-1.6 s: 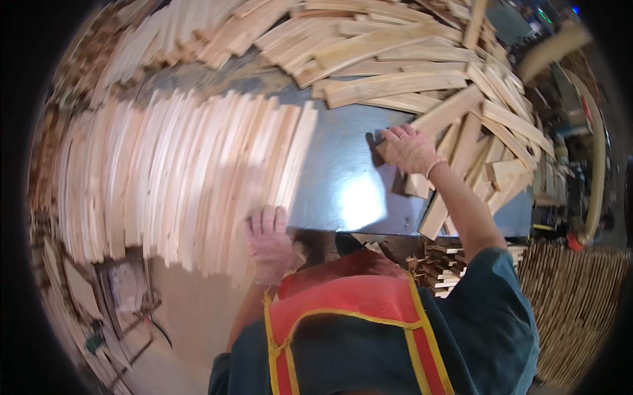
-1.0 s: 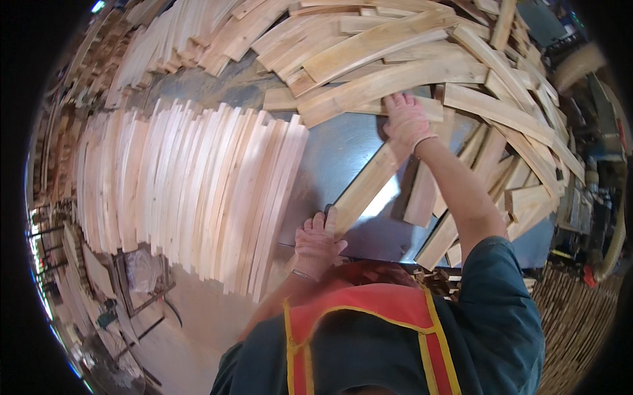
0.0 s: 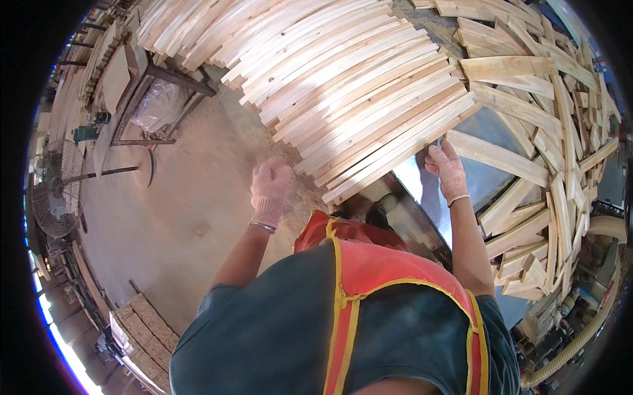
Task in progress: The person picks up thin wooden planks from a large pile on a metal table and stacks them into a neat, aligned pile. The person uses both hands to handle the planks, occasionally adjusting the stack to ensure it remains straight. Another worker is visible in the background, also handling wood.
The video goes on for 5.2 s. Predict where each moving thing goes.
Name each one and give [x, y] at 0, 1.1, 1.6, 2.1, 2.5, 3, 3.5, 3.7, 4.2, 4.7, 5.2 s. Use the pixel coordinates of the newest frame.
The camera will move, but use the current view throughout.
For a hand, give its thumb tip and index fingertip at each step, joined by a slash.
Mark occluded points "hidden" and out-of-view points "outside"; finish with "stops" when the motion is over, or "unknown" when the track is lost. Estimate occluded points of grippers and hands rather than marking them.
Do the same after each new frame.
wide knotted wooden plank: hidden [407, 110] [392, 111] [360, 61] outside [243, 1] stops
bundle of pale wooden planks: hidden hidden hidden hidden [382, 121] [383, 122] [396, 144] [399, 142] [468, 64] [368, 54] [349, 58]
left hand: [292, 170]/[282, 165] [378, 140]/[392, 140] [361, 141]/[373, 140] [315, 117]/[321, 96] [204, 23]/[192, 12] [259, 116]/[276, 120] [355, 142]/[344, 144] [385, 138]/[367, 112] [427, 70]/[386, 10] [293, 14]/outside [290, 32]/[285, 21]
right hand: [432, 146]/[439, 141] [415, 152]/[424, 125] [398, 150]/[415, 132] [409, 163]/[431, 153] [376, 165]/[399, 151] [385, 155]/[398, 146] [429, 161]/[444, 152] [430, 155]/[436, 151] [498, 97]/[497, 90] [371, 87]/[386, 67] [372, 44]/[389, 42]

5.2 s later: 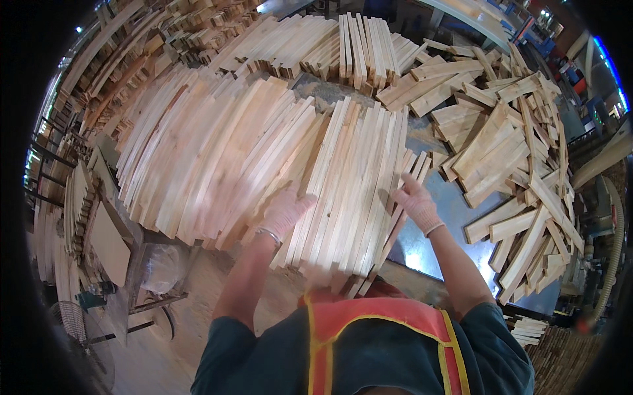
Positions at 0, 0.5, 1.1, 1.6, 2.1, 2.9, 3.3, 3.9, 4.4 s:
brown-edged wooden plank: hidden hidden [314, 149] [296, 162] [286, 155] [275, 146] [276, 150] [271, 153] [234, 158]
broad pale wooden plank: hidden hidden [207, 161] [201, 151] [174, 178] [179, 170] [179, 170] [179, 170] hidden
small bunch of wide planks: hidden hidden hidden [246, 160] [246, 160] [245, 177] [227, 180] [252, 164] [215, 159]
left hand: [313, 199]/[294, 181] [339, 217]/[321, 190] [306, 139]/[294, 129] [194, 187]/[195, 192] [201, 209]/[186, 201] [237, 201]/[236, 186] [213, 176]/[224, 170] [245, 171]/[228, 155] [216, 157]/[205, 134]
right hand: [395, 193]/[400, 180] [351, 109]/[353, 94] [306, 133]/[313, 116] [283, 141]/[296, 124] [269, 141]/[284, 134] [262, 143]/[272, 128] [263, 149]/[277, 131] [261, 147]/[266, 140] [219, 153]/[233, 148]

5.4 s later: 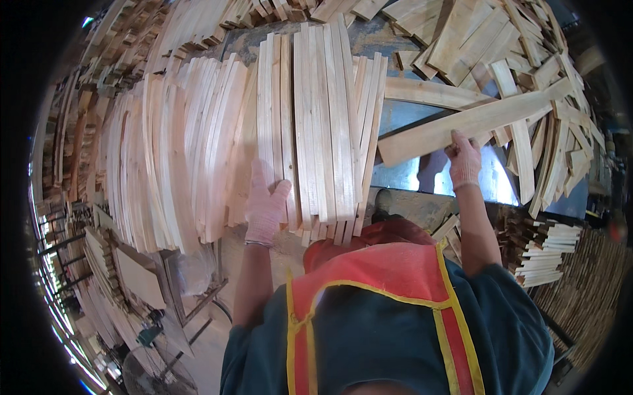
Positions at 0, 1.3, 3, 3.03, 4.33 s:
long pale wooden plank: [465, 125] [359, 151] hidden hidden hidden
flat tan wooden plank: hidden hidden [483, 130] [481, 127] [433, 129]
left hand: [286, 185]/[256, 163] [284, 171]/[270, 165] [491, 121]/[487, 123] [488, 118]/[485, 122] [359, 162]/[321, 144]
right hand: [457, 131]/[459, 134] [353, 156]/[361, 142] [522, 300]/[520, 303] [519, 301]/[518, 304] [427, 165]/[427, 134]

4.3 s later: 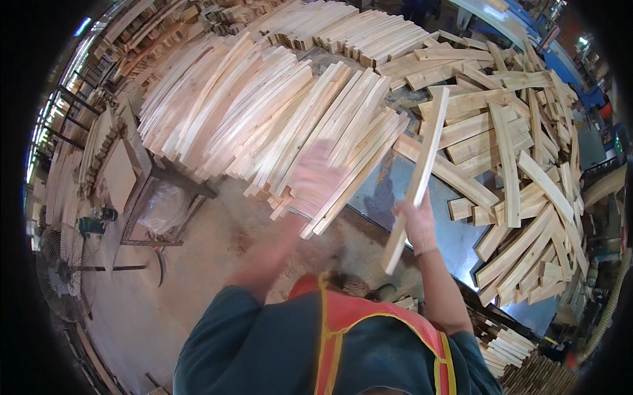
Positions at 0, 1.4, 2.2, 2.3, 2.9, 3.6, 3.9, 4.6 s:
bundle of pale wooden planks: [326, 128] [388, 31] [383, 35] stops
bundle of pale wooden planks: hidden [356, 153] [346, 165] [345, 167] [355, 170] [351, 91] [333, 21] [329, 33]
left hand: [351, 169]/[332, 145] [370, 50]/[357, 49] [236, 202]/[236, 202] [243, 200]/[252, 200] [302, 197]/[298, 183] [314, 136]/[296, 108] [307, 25]/[302, 18] [308, 30]/[304, 27]
right hand: [402, 202]/[414, 182] [392, 47]/[400, 50] [346, 187]/[363, 183] [347, 183]/[361, 180] [387, 180]/[392, 182] [381, 111]/[381, 120] [358, 15]/[358, 22] [368, 33]/[376, 35]

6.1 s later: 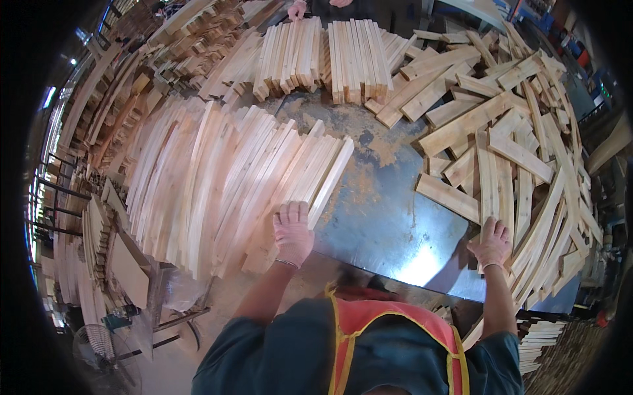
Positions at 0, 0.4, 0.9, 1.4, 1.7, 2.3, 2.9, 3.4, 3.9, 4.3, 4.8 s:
narrow pale wooden plank: [488, 188] [459, 206] [347, 214] [319, 197] [319, 199] [319, 205] hidden hidden hidden hidden hidden
left hand: [310, 229]/[303, 203] [360, 258]/[355, 223] [343, 236]/[339, 221] [322, 232]/[311, 205] [345, 235]/[338, 207] [370, 245]/[368, 222] [365, 118]/[360, 104] [299, 58]/[298, 55] [298, 63]/[297, 62] [293, 60]/[293, 59] [290, 62]/[295, 58]
right hand: [476, 245]/[495, 218] [452, 247]/[457, 234] [512, 248]/[526, 213] [550, 213]/[581, 103] [529, 200]/[552, 97] [502, 209]/[509, 171] [463, 157]/[483, 136] [463, 175]/[476, 155] [468, 179]/[470, 161] [461, 180]/[467, 157] [465, 182]/[470, 160]

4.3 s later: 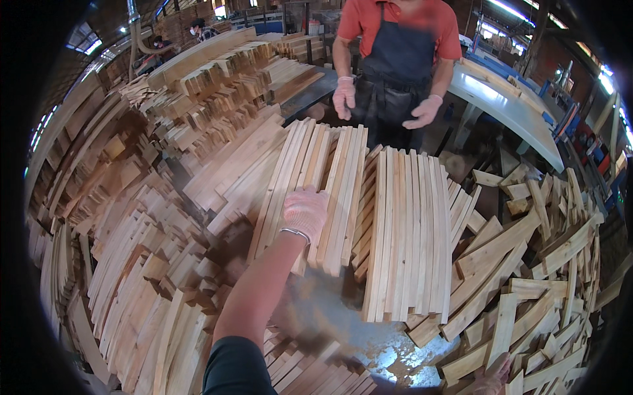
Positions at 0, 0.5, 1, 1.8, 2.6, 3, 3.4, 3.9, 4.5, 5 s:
thin wooden slat: [501, 334] [501, 334] [501, 334] [501, 334] [498, 338] outside outside outside hidden hidden
left hand: [317, 206]/[317, 201] [312, 210]/[320, 201] [318, 207]/[319, 201] [319, 184]/[321, 174] [349, 250]/[348, 244] outside/[413, 371] outside outside outside outside
right hand: [470, 392]/[486, 363] [473, 392]/[488, 365] [479, 388]/[493, 362] [476, 388]/[489, 364] [474, 384]/[487, 362] [477, 373]/[490, 349] outside/[471, 382] outside outside outside

